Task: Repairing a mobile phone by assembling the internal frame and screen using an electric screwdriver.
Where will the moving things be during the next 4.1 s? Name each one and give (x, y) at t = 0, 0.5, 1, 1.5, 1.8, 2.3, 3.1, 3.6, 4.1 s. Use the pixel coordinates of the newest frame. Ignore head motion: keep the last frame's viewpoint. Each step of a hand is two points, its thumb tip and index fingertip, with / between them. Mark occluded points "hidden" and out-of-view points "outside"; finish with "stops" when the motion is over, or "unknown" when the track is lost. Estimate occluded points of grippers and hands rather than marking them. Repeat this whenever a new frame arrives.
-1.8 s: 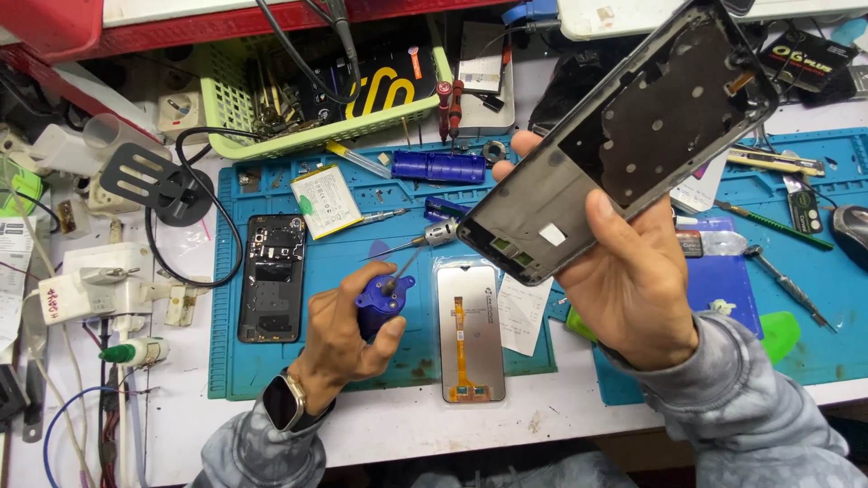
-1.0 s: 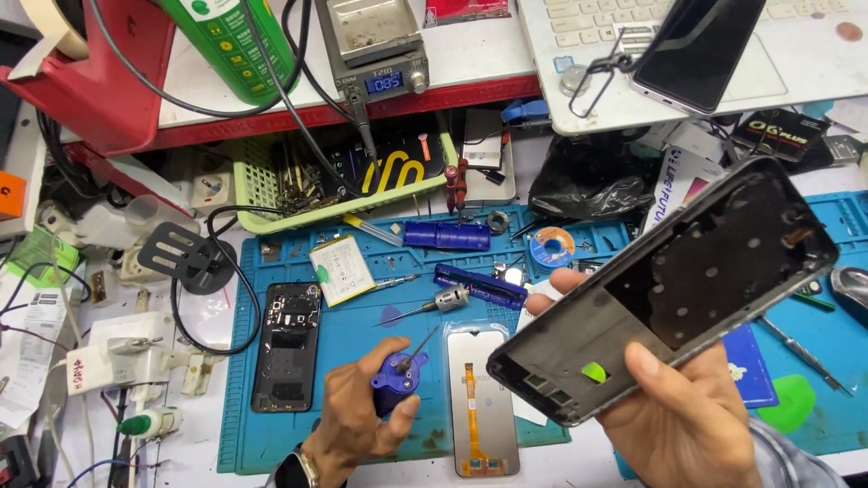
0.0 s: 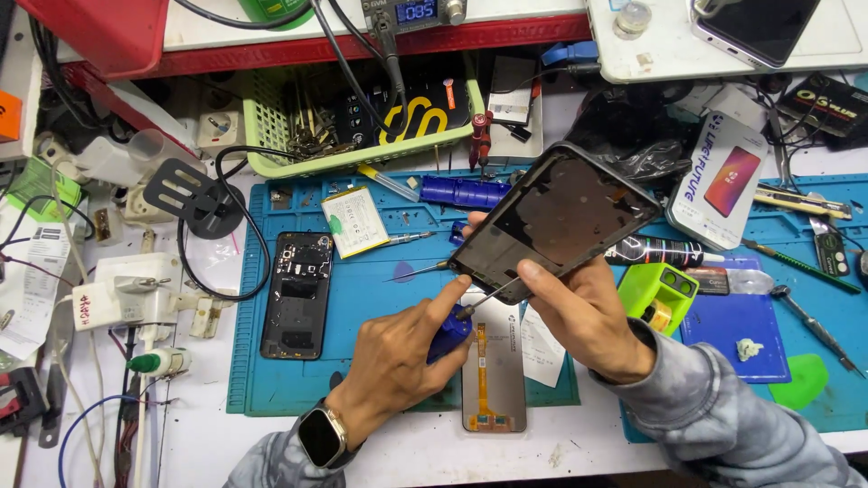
black and grey phone mid-frame: (556, 224) (547, 217) (553, 214) (603, 194) (610, 201) (598, 233) (603, 215) (607, 201) (605, 194)
blue electric screwdriver: (450, 336) (461, 358) (453, 348) (439, 357) (445, 362) (444, 362) stops
left hand: (466, 336)/(462, 283) (470, 364)/(479, 310) (469, 350)/(473, 289) (455, 338)/(474, 321) (463, 342)/(483, 333) (460, 338)/(480, 328) stops
right hand: (519, 265)/(487, 223) (526, 258)/(503, 204) (529, 254)/(507, 199) (556, 233)/(568, 171) (555, 238)/(589, 168) (541, 250)/(543, 187) (546, 245)/(577, 172) (557, 236)/(590, 168) (557, 234)/(580, 165)

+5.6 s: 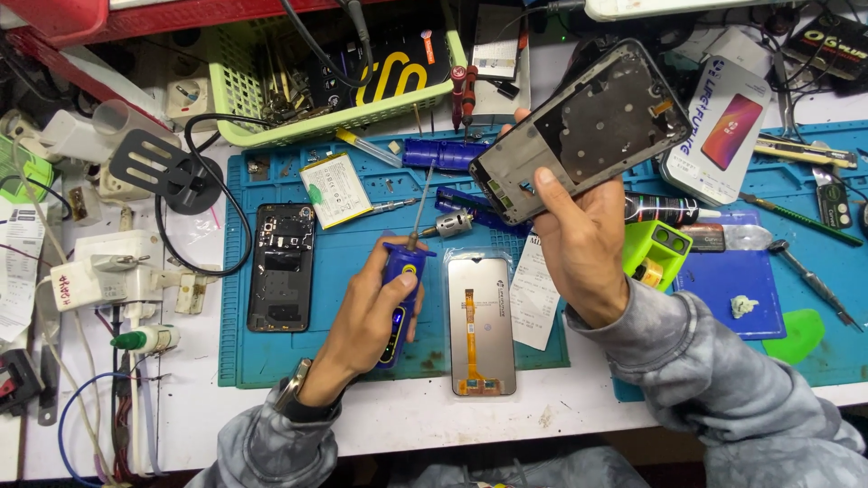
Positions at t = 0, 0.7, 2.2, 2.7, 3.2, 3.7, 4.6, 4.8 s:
black and grey phone mid-frame: (579, 131) (562, 139) (618, 97) (621, 117) (542, 187) (450, 156) (469, 164) (463, 172)
blue electric screwdriver: (400, 294) (380, 282) (424, 303) (404, 301) (341, 279) (295, 292) (317, 304) (316, 303)
left hand: (412, 273)/(426, 256) (397, 262)/(399, 242) (453, 317)/(468, 276) (429, 314)/(424, 295) (370, 267)/(365, 241) (311, 279)/(330, 267) (326, 306)/(345, 299) (325, 305)/(346, 295)
right hand: (540, 171)/(556, 109) (544, 157)/(549, 113) (594, 127)/(600, 68) (592, 141)/(595, 80) (527, 217)/(515, 155) (439, 189)/(432, 149) (448, 197)/(440, 161) (441, 205)/(434, 171)

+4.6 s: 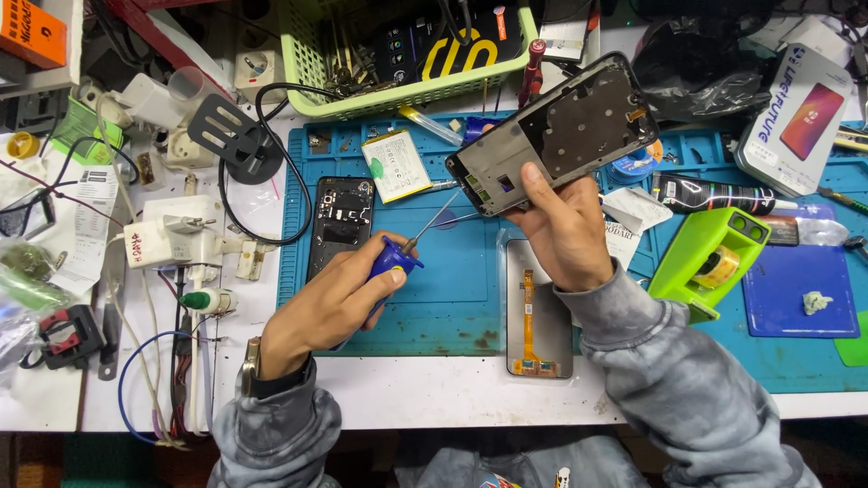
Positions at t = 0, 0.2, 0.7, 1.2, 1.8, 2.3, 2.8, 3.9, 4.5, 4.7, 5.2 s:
black and grey phone mid-frame: (552, 136) (547, 143) (536, 154) (538, 158) (555, 179) (557, 182) (562, 181) (569, 180) stops
blue electric screwdriver: (388, 271) (387, 270) (388, 270) (404, 263) (435, 264) stops
left hand: (400, 273)/(413, 269) (398, 271)/(414, 265) (401, 271)/(413, 264) (419, 259)/(425, 254) (444, 260)/(441, 240) (449, 266)/(442, 241) stops
right hand: (529, 168)/(519, 133) (522, 176)/(514, 142) (512, 184)/(502, 163) (505, 188)/(513, 152) (518, 190)/(529, 150) (524, 187)/(535, 142) (531, 187)/(540, 140) (529, 184)/(562, 133) (527, 184)/(561, 131) (545, 181)/(555, 132) (543, 186)/(556, 138)

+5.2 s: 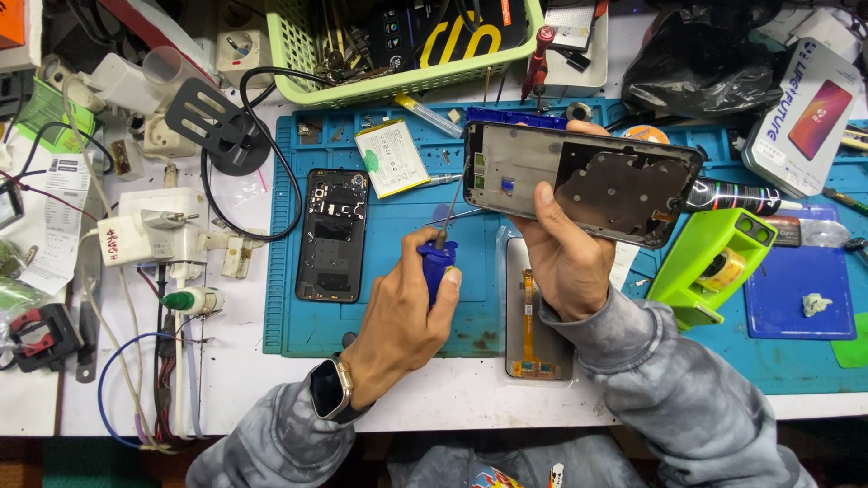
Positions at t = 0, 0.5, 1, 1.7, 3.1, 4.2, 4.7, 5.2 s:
black and grey phone mid-frame: (580, 182) (576, 184) (580, 187) (589, 181) (589, 185) (594, 183) (583, 188) (563, 204)
right hand: (550, 187)/(566, 136) (536, 188)/(576, 125) (538, 190)/(580, 130) (556, 187)/(570, 140) (551, 192)/(570, 148) (553, 181)/(573, 132) (541, 190)/(580, 136) (522, 198)/(555, 156)

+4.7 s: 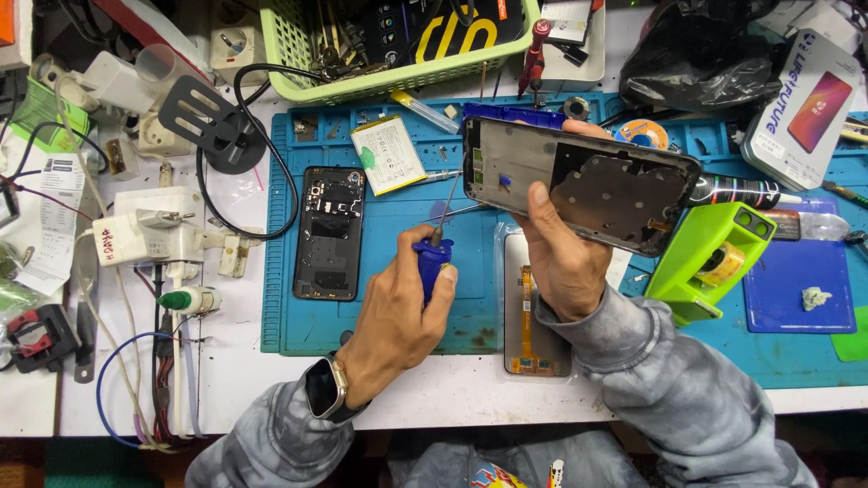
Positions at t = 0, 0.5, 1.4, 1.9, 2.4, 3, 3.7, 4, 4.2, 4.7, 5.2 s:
black and grey phone mid-frame: (579, 183) (559, 199) (543, 210) (557, 197) (579, 180) (569, 179) (581, 176) (582, 176) (583, 175) (586, 176) (592, 175)
right hand: (537, 185)/(576, 130) (518, 194)/(550, 151) (511, 202)/(535, 161) (518, 195)/(550, 148) (542, 176)/(557, 131) (549, 182)/(558, 128) (560, 172)/(556, 127) (559, 172)/(557, 130) (560, 169)/(556, 127) (561, 172)/(558, 126) (551, 178)/(589, 117)

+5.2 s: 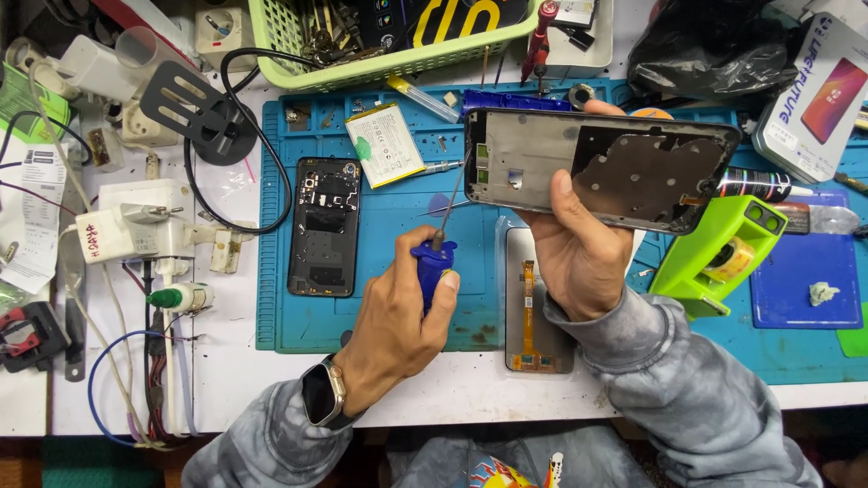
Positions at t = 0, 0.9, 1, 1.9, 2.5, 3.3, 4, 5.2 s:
right hand: (558, 172)/(599, 106) (558, 172)/(601, 104) (558, 172)/(598, 106) (562, 172)/(611, 106) (559, 173)/(605, 103) (570, 174)/(587, 115) (564, 172)/(568, 122) (556, 178)/(622, 115)

